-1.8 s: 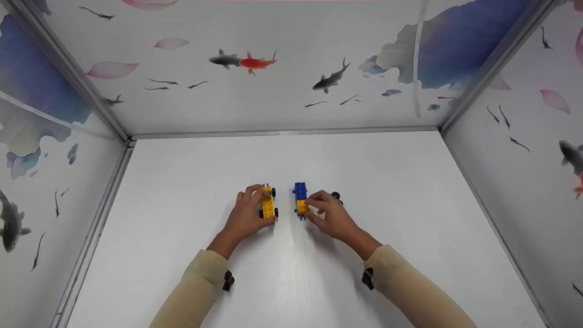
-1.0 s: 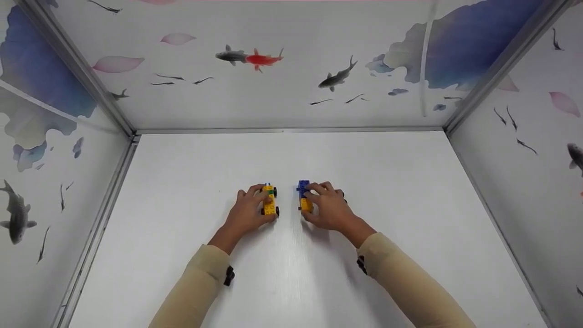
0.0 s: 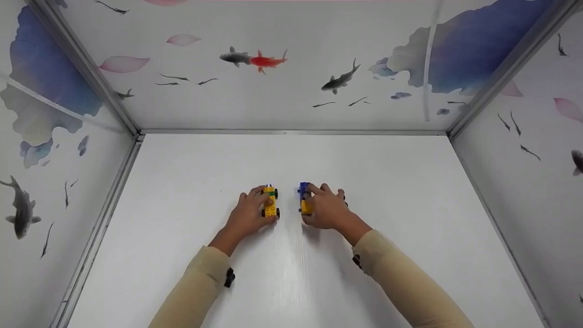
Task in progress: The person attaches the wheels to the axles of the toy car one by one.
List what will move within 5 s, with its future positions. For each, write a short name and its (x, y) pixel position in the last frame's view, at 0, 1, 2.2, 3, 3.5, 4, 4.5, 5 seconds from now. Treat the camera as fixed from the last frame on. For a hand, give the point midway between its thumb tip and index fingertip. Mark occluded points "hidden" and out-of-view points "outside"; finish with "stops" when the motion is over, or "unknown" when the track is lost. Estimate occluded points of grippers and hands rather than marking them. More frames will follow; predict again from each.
small black wheel: hidden hidden hidden (347, 198) (350, 199) (334, 191) (318, 190) (315, 190)
left hand: (279, 211) (302, 200) (318, 201) (317, 201) (308, 193) stops
right hand: (308, 211) (315, 213) (337, 198) (350, 201) (352, 202) (335, 192) (317, 192) (316, 192)

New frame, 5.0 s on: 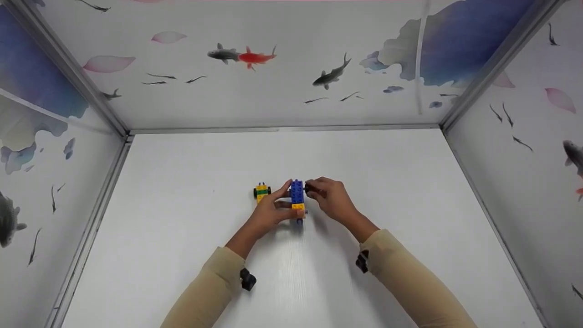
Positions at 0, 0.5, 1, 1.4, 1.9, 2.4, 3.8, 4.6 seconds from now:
small black wheel: hidden hidden hidden hidden hidden (337, 202) (323, 197) (310, 202)
right hand: (310, 190) (310, 190) (310, 191) (309, 191) (320, 192) (340, 203) (323, 200) (313, 203)

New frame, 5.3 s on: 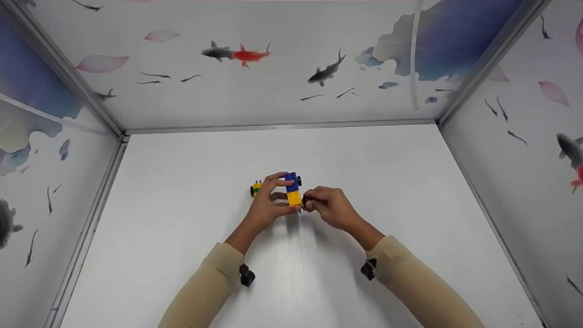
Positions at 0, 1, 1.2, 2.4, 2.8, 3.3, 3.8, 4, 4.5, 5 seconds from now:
blue and yellow toy car chassis: (292, 190) (296, 192) (297, 193) (296, 195) (299, 200) (300, 201) (298, 198) (296, 198) stops
small black wheel: (299, 181) (303, 183) (303, 183) hidden hidden hidden hidden hidden (308, 207) (295, 215)
small black wheel: (305, 201) (306, 203) (306, 205) (305, 209) (307, 213) (306, 215) (298, 213) (291, 212) (285, 209) (277, 196)
left hand: (301, 195) (306, 198) (306, 195) (296, 186) (302, 189) (303, 191) (296, 189) stops
right hand: (307, 202) (308, 205) (307, 206) (306, 180) (300, 181) (299, 183) (305, 184) (308, 186) (307, 198) (303, 207)

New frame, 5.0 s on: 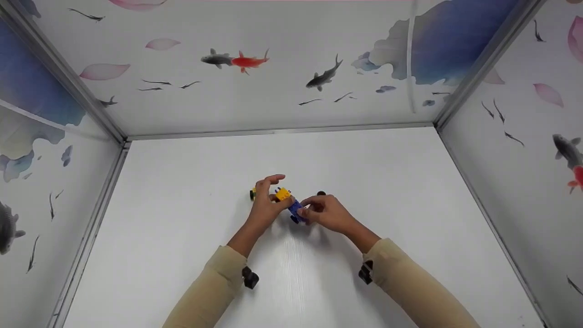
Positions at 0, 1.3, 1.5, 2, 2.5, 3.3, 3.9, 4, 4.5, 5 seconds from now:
small black wheel: (276, 200) hidden hidden (285, 190) (279, 190) (280, 190) (282, 191) (283, 192) (286, 193) hidden
small black wheel: (322, 193) (322, 193) (322, 193) (322, 193) (322, 193) (330, 199) (329, 198) (323, 195) (308, 189) (305, 191)
left hand: (294, 188) (300, 187) (300, 188) (297, 189) (296, 195) (295, 197) (297, 198) stops
right hand: (302, 211) (300, 210) (301, 209) (300, 209) (325, 194) (334, 204) (331, 199) (324, 197) (310, 192) (307, 193)

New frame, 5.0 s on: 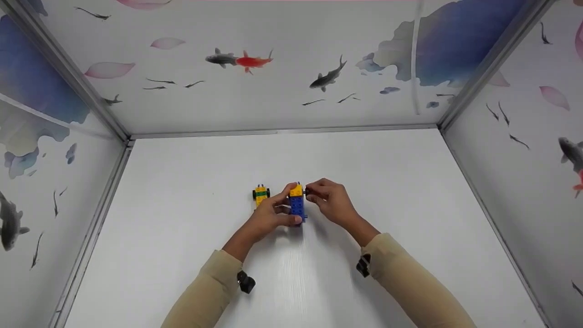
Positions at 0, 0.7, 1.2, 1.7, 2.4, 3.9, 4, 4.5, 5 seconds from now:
small black wheel: hidden hidden hidden hidden (329, 208) (310, 206) stops
right hand: (310, 194) (309, 194) (309, 192) (322, 202) (330, 210) (312, 208) stops

